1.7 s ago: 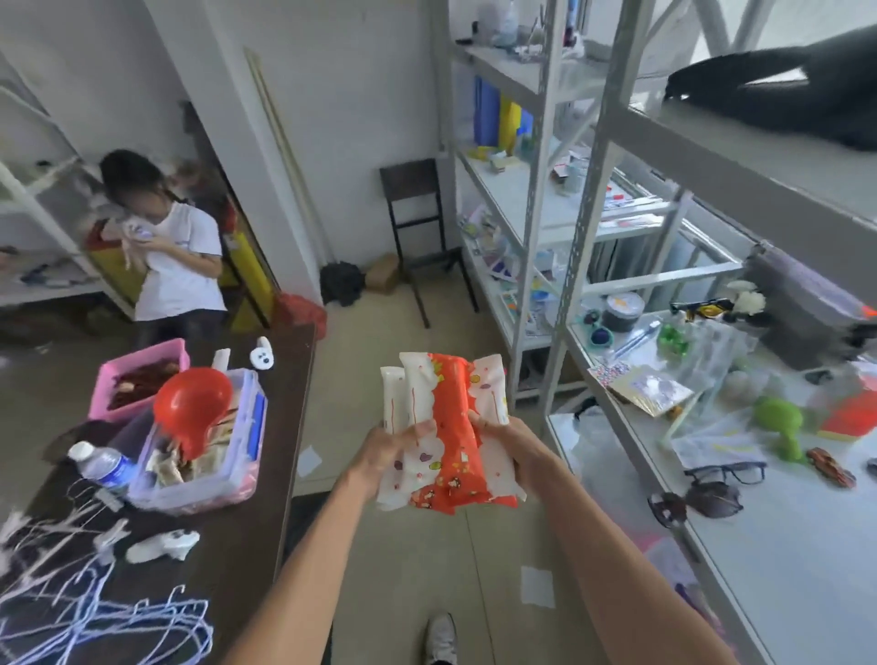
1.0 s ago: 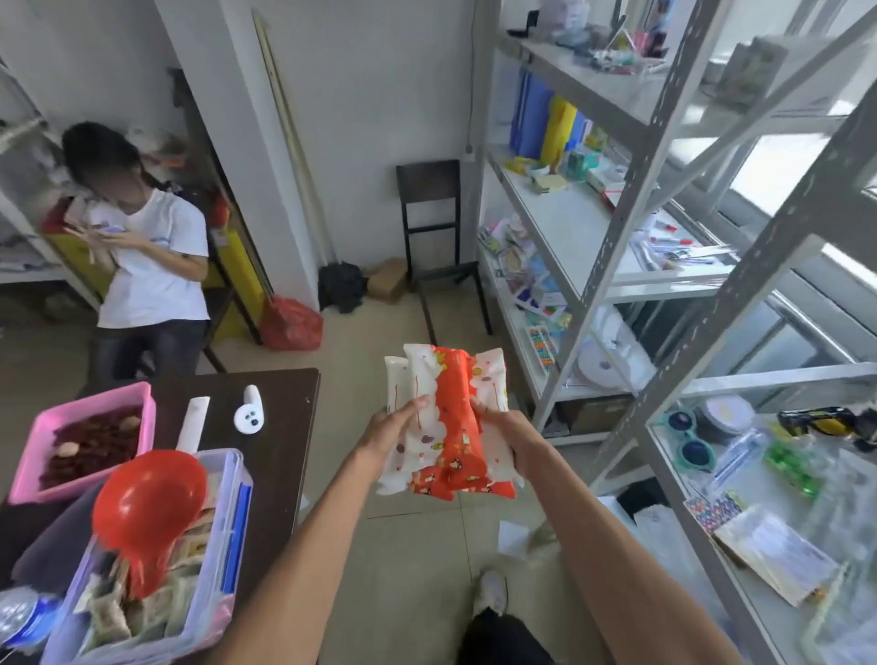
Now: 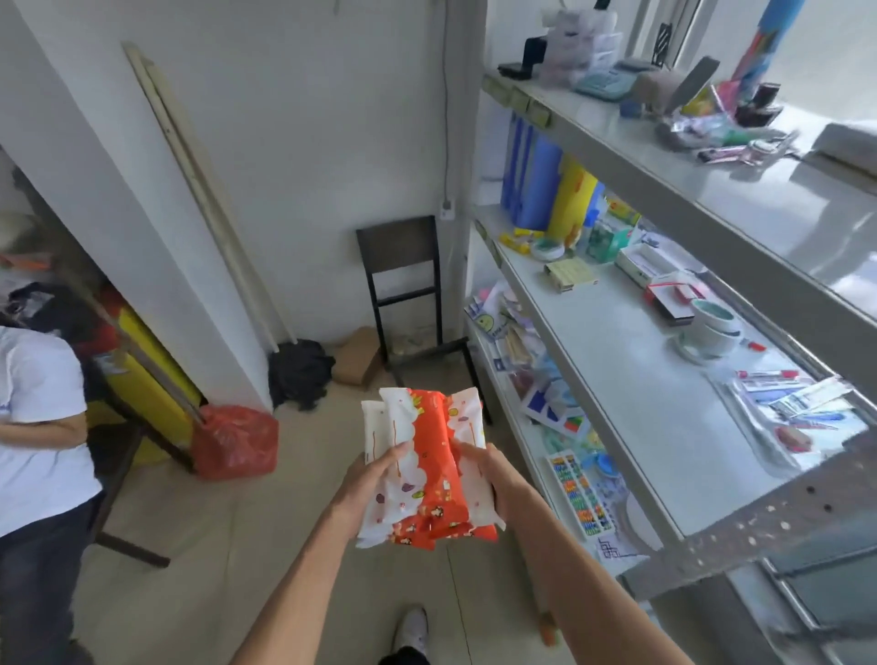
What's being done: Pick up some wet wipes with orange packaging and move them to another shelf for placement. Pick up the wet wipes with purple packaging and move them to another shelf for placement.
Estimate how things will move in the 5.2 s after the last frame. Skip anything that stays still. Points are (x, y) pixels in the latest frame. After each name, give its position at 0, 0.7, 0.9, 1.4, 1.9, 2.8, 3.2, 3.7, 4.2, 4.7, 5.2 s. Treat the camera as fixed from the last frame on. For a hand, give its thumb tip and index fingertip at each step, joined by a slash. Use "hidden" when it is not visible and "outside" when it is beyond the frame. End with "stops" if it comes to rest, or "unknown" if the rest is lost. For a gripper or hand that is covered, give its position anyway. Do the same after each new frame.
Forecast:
orange and white wet wipe packs: (430, 466) (558, 346) (586, 333) (592, 338) (596, 325) (600, 330) (599, 327) (595, 317) (597, 322) (595, 301) (586, 305)
left hand: (410, 444)/(410, 448) (556, 307)/(546, 317) (586, 299)/(575, 309) (605, 295)/(597, 302) (601, 287)/(599, 278) (588, 289)/(603, 293) (587, 290)/(602, 294) (601, 287)/(606, 292) (600, 285)/(606, 290) (599, 290)/(611, 286) (549, 480)/(551, 502)
right hand: (446, 443)/(444, 457) (579, 333)/(572, 343) (605, 320)/(600, 337) (632, 330)/(638, 357) (623, 322)/(633, 345) (624, 347)/(637, 355) (625, 327)/(640, 344) (616, 302)/(638, 312) (609, 325)/(623, 346) (615, 353)/(619, 361) (478, 567)/(489, 582)

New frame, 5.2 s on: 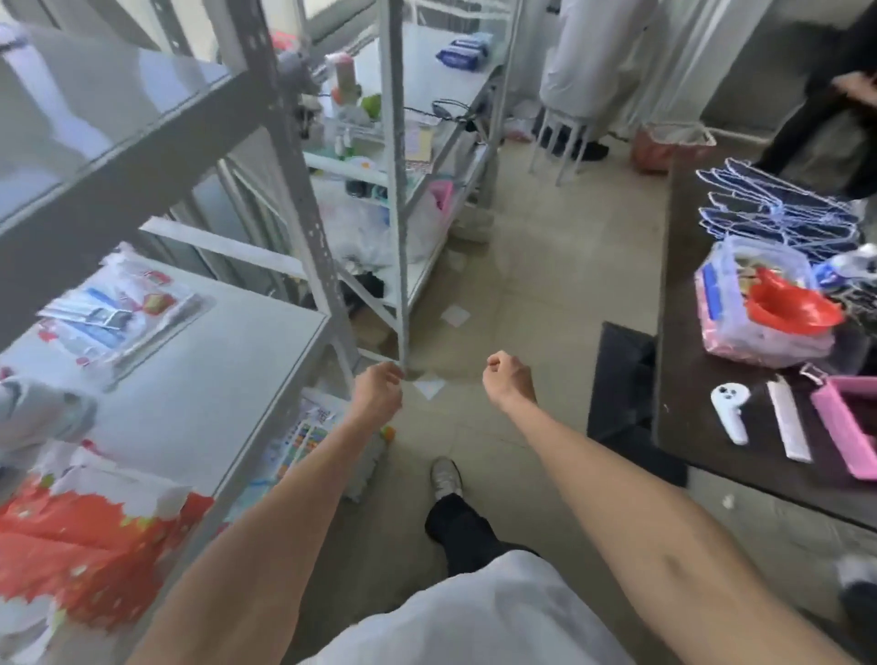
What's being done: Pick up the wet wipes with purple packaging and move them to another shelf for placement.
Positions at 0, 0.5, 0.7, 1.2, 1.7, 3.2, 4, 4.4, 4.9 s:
purple and white wet wipe pack: (458, 58) (458, 58) (458, 58) (458, 58) (458, 58) (457, 54) (484, 63) (529, 83) (582, 137)
purple and white wet wipe pack: (469, 47) (469, 47) (469, 47) (469, 47) (469, 47) (471, 41) (476, 64) (501, 89) (547, 137)
left hand: (388, 392)/(399, 382) (507, 276)/(522, 279) (531, 248)/(542, 250) (556, 180)/(564, 181) (569, 128)/(568, 129) (459, 49)/(443, 68) (483, 59)/(475, 72) (525, 77)/(517, 91) (581, 129)/(574, 149)
right hand: (493, 372)/(486, 367) (597, 304)/(593, 299) (609, 273)/(603, 270) (615, 197)/(614, 196) (615, 138)/(615, 140) (490, 38)/(487, 40) (476, 43)/(479, 52) (518, 62)/(506, 79) (564, 116)/(562, 119)

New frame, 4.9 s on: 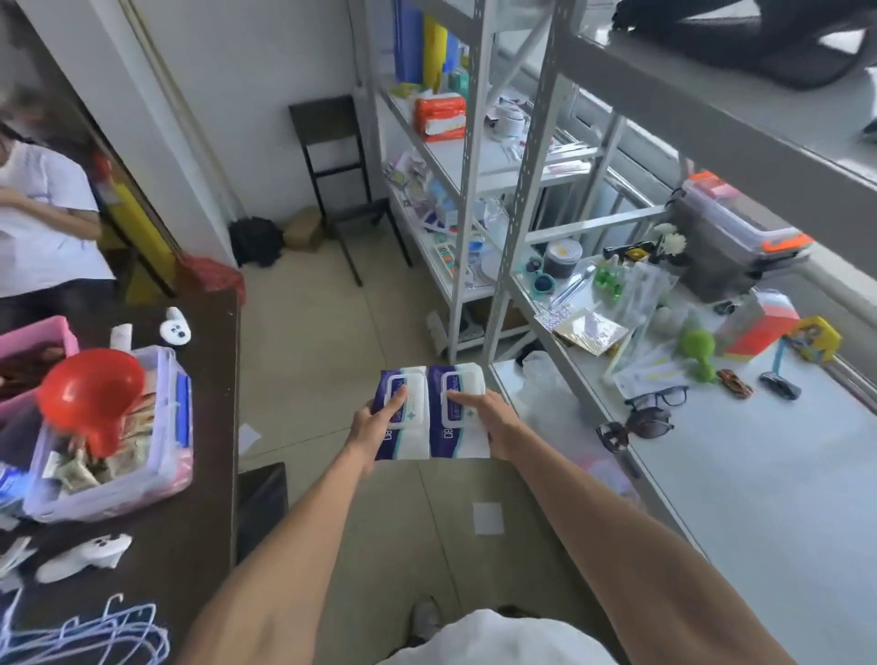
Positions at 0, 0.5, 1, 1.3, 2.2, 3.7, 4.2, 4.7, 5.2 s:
purple and white wet wipe pack: (404, 413) (344, 344) (309, 258) (287, 236) (302, 136) (469, 145) (461, 135) stops
purple and white wet wipe pack: (458, 410) (389, 336) (347, 248) (320, 222) (330, 143) (471, 151) (464, 138) (463, 139) (467, 147)
left hand: (406, 390)/(406, 399) (346, 321)/(344, 339) (309, 237)/(309, 254) (286, 218)/(286, 232) (306, 117)/(308, 134) (464, 132)/(462, 132) (452, 114)/(457, 116) (441, 99)/(440, 106) (439, 101)/(439, 105)
right hand: (446, 404)/(446, 400) (378, 324)/(379, 327) (339, 238)/(340, 239) (309, 214)/(312, 215) (324, 133)/(327, 139) (476, 145)/(488, 160) (470, 135)/(483, 138) (441, 120)/(447, 131) (463, 146)/(480, 156)

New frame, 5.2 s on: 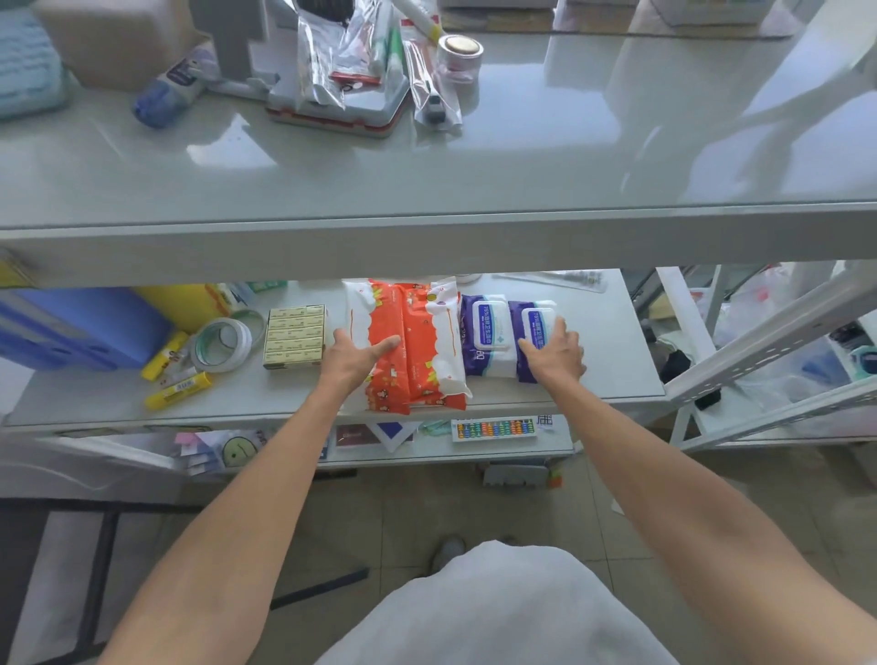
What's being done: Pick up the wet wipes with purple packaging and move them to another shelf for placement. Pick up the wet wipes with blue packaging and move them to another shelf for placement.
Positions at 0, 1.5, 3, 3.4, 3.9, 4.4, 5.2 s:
left hand: (400, 335)/(344, 333) outside outside outside outside outside outside
right hand: (520, 341)/(557, 326) outside outside outside outside outside outside

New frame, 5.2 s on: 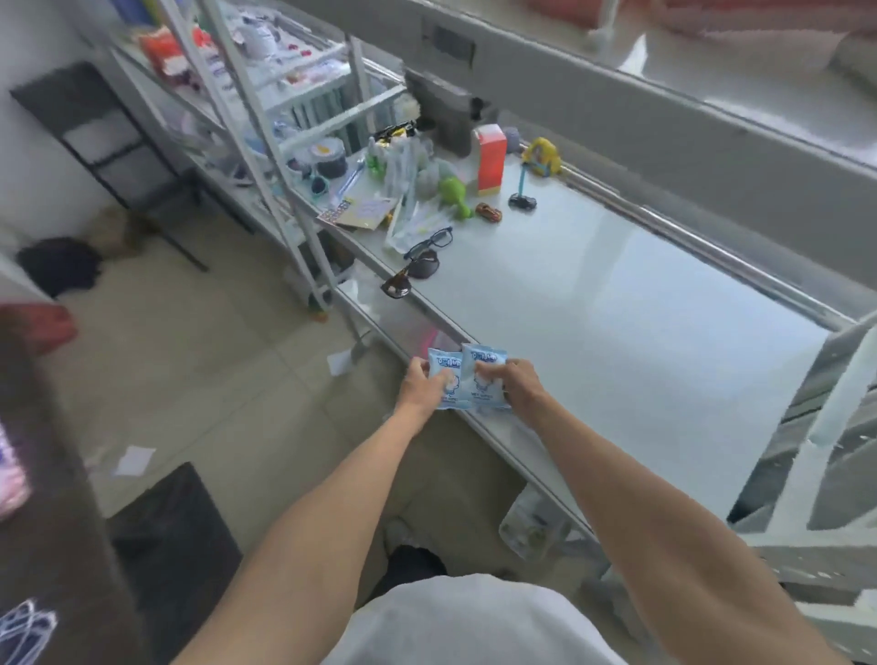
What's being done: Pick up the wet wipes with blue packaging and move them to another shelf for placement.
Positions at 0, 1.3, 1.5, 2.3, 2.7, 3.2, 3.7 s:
small light blue wipe pack: (445, 378) (119, 268) (98, 249) (111, 135) (197, 85) (239, 88) (235, 87)
small light blue wipe pack: (484, 376) (153, 252) (130, 234) (146, 143) (228, 115) (265, 119) (266, 117)
left hand: (445, 374)/(435, 371) (120, 264)/(113, 268) (98, 244)/(93, 248) (102, 125)/(115, 139) (186, 79)/(199, 83) (220, 100)/(237, 85) (217, 104)/(236, 89)
right hand: (475, 376)/(477, 376) (133, 251)/(136, 249) (111, 232)/(113, 230) (126, 131)/(127, 129) (200, 90)/(215, 100) (242, 100)/(254, 106) (244, 98)/(256, 110)

